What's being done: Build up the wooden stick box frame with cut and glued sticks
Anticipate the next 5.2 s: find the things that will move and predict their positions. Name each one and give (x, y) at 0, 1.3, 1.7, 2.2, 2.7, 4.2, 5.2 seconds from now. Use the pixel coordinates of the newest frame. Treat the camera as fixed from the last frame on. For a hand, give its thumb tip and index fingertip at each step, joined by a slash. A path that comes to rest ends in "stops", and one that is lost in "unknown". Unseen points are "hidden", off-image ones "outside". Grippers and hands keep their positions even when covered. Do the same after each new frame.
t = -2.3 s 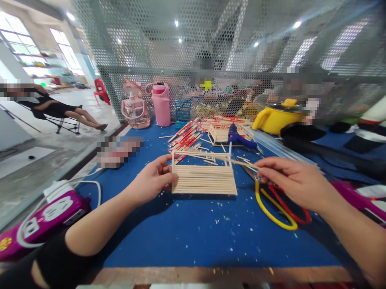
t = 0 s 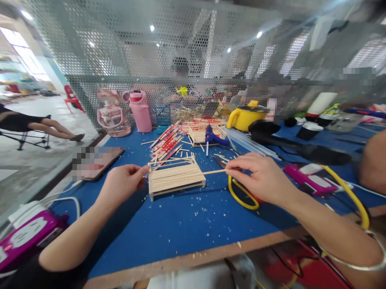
wooden stick box frame: (176, 177) (155, 190) stops
long wooden stick: (202, 173) (197, 178) (199, 179) (198, 178) (213, 185) (198, 174) (197, 182)
black cutting pliers: hidden (251, 171) (257, 164) (262, 154) hidden (220, 179) (221, 179)
left hand: (151, 169)/(146, 176) (206, 179)/(206, 183) (206, 179)/(206, 184) (206, 176)/(206, 181) (217, 186)/(219, 193) (206, 172)/(204, 190) (207, 171)/(208, 180)
right hand: (228, 169)/(227, 173) (260, 177)/(259, 178) (261, 169)/(263, 164) (267, 155)/(272, 152) unknown

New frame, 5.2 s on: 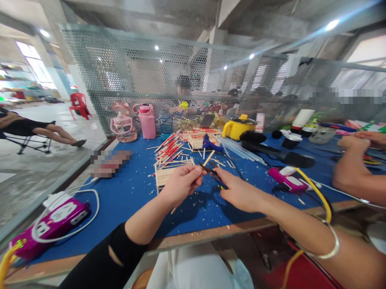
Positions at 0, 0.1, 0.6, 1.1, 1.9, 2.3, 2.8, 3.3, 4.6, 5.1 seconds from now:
long wooden stick: (197, 174) (192, 172) (196, 171) (205, 186) (186, 189) (191, 188) (187, 184) (192, 180) (202, 173) (208, 193)
scissors with yellow and red handles: (223, 186) (223, 186) (223, 186) (223, 186) (223, 186) (231, 182) (241, 179) (226, 185) (229, 188) (231, 192)
black cutting pliers: (215, 175) (218, 171) hidden hidden (255, 174) stops
left hand: (204, 166)/(204, 174) (202, 164)/(202, 171) (202, 169)/(202, 179) (208, 186)/(204, 197) (204, 171)/(209, 166) (207, 176)/(209, 165) (203, 165)/(204, 169) (204, 170)/(201, 182) (206, 172)/(210, 178) (223, 206)/(218, 197)
right hand: (224, 189)/(211, 178) (229, 187)/(219, 175) (237, 164)/(240, 156) (210, 185)/(216, 196) (225, 197)/(224, 203) (229, 185)/(230, 183) (230, 189)/(226, 171) (212, 198)/(217, 172) (215, 191)/(218, 173) (219, 179)/(214, 175)

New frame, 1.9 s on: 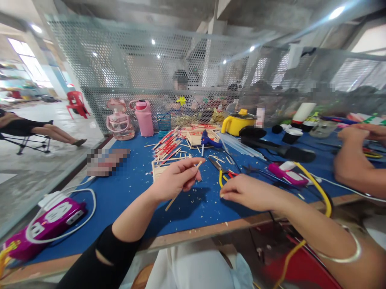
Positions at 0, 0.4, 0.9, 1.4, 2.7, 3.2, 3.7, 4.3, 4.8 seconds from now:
wooden stick box frame: (164, 170) (164, 170) (164, 170) (164, 170) (164, 170) (164, 170) (164, 170) (177, 175) (182, 170)
long wooden stick: (183, 186) (188, 185) (184, 181) (189, 177) (199, 170) (206, 190) (195, 170) (186, 154) (182, 161)
scissors with yellow and red handles: (224, 175) (229, 179) (240, 176) (224, 183) (228, 185) (230, 189) (233, 190) stops
left hand: (201, 168)/(207, 163) (204, 172)/(206, 161) (200, 162)/(201, 166) (201, 167)/(198, 179) (203, 169)/(208, 175) (221, 203)/(216, 194) (200, 147)/(194, 156) (159, 160)/(153, 173) (166, 162)/(162, 165)
right hand: (223, 193)/(222, 200) (228, 181)/(229, 179) (229, 185)/(225, 167) (210, 195)/(215, 168) (213, 188)/(216, 169) (217, 175)/(213, 171) (200, 155)/(193, 153) (203, 156)/(205, 164) (204, 160)/(200, 160)

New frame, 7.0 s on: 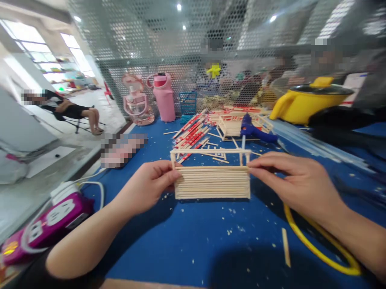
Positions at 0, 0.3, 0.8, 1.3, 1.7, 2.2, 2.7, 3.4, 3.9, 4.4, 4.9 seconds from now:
wooden stick box frame: (212, 177) (210, 176) (209, 177) (208, 179) (208, 179) (210, 177) (214, 178) (235, 182) (221, 177) (218, 187) (218, 187)
long wooden stick: (212, 168) (211, 166) (211, 167) (208, 169) (208, 169) (210, 169) (216, 170) (233, 170) (228, 160) (221, 161) (221, 162)
scissors with yellow and red handles: (308, 229) (308, 229) (308, 229) (308, 229) (308, 229) (308, 229) (308, 229) (308, 229) (308, 229) (308, 229) (298, 210)
left hand: (184, 172)/(186, 178) (181, 176)/(187, 177) (180, 167)/(180, 173) (180, 174)/(177, 182) (179, 175)/(177, 183) (182, 178)/(180, 184) (192, 176)/(194, 171) (227, 171)/(218, 177) (222, 162)/(214, 169) (219, 169)/(212, 169) (225, 160)/(222, 155)
right hand: (249, 168)/(247, 169) (253, 165)/(247, 166) (251, 167)/(247, 167) (246, 169)/(249, 164) (246, 168)/(250, 162) (245, 167)/(251, 163) (246, 168)/(252, 163) (257, 176)/(256, 164) (253, 164)/(255, 157) (302, 197)/(313, 200) (299, 219)/(295, 197)

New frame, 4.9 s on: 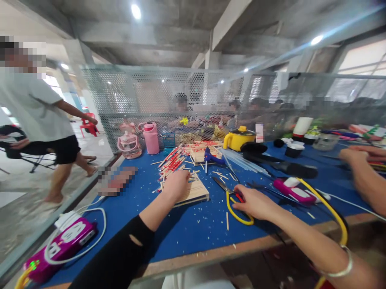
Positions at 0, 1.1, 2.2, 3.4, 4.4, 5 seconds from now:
wooden stick box frame: (190, 190) (190, 190) (190, 190) (190, 190) (187, 189) (185, 183)
long wooden stick: (192, 178) (196, 189) hidden (203, 197) (184, 184) (185, 180)
scissors with yellow and red handles: (235, 201) (229, 207) (228, 212) (230, 199) (228, 202) (228, 202)
left hand: (193, 176)/(193, 174) (204, 184)/(204, 195) (208, 196)/(217, 199) (204, 197)/(204, 185) (172, 188)/(169, 191) (173, 185)/(169, 180)
right hand: (235, 204)/(234, 194) (213, 215)/(214, 188) (212, 210)/(219, 199) (225, 196)/(239, 199) (202, 178)/(200, 179) (203, 179)/(201, 182)

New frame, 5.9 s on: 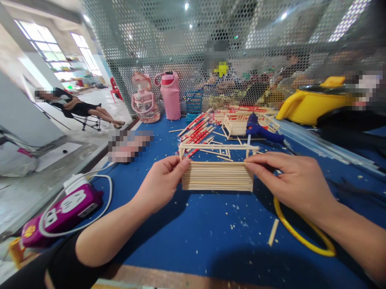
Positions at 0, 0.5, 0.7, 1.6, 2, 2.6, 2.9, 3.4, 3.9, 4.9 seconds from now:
wooden stick box frame: (217, 170) (223, 169) (223, 170) (226, 176) (221, 182) (207, 187) stops
long wooden stick: (217, 163) (218, 162) (217, 162) (217, 161) (212, 164) (268, 144) (284, 253) outside (223, 203) (254, 200)
scissors with yellow and red handles: (296, 218) (296, 218) (296, 218) (296, 218) (296, 218) (296, 218) (296, 218) (300, 207) (358, 215) (316, 233)
left hand: (193, 159)/(198, 165) (194, 160)/(196, 164) (195, 163)/(195, 166) (192, 161)/(195, 167) (193, 167)/(196, 174) (186, 159)/(173, 154) (181, 173)/(177, 160) outside (270, 173)/(265, 181) (282, 205)/(265, 229)
right hand: (250, 164)/(245, 163) (250, 163)/(249, 158) (247, 162)/(247, 162) (249, 161)/(247, 156) (243, 170)/(237, 171) (336, 148)/(327, 170) (366, 266)/outside (300, 214)/(293, 204) (321, 215)/(301, 187) (270, 225)/(293, 189)

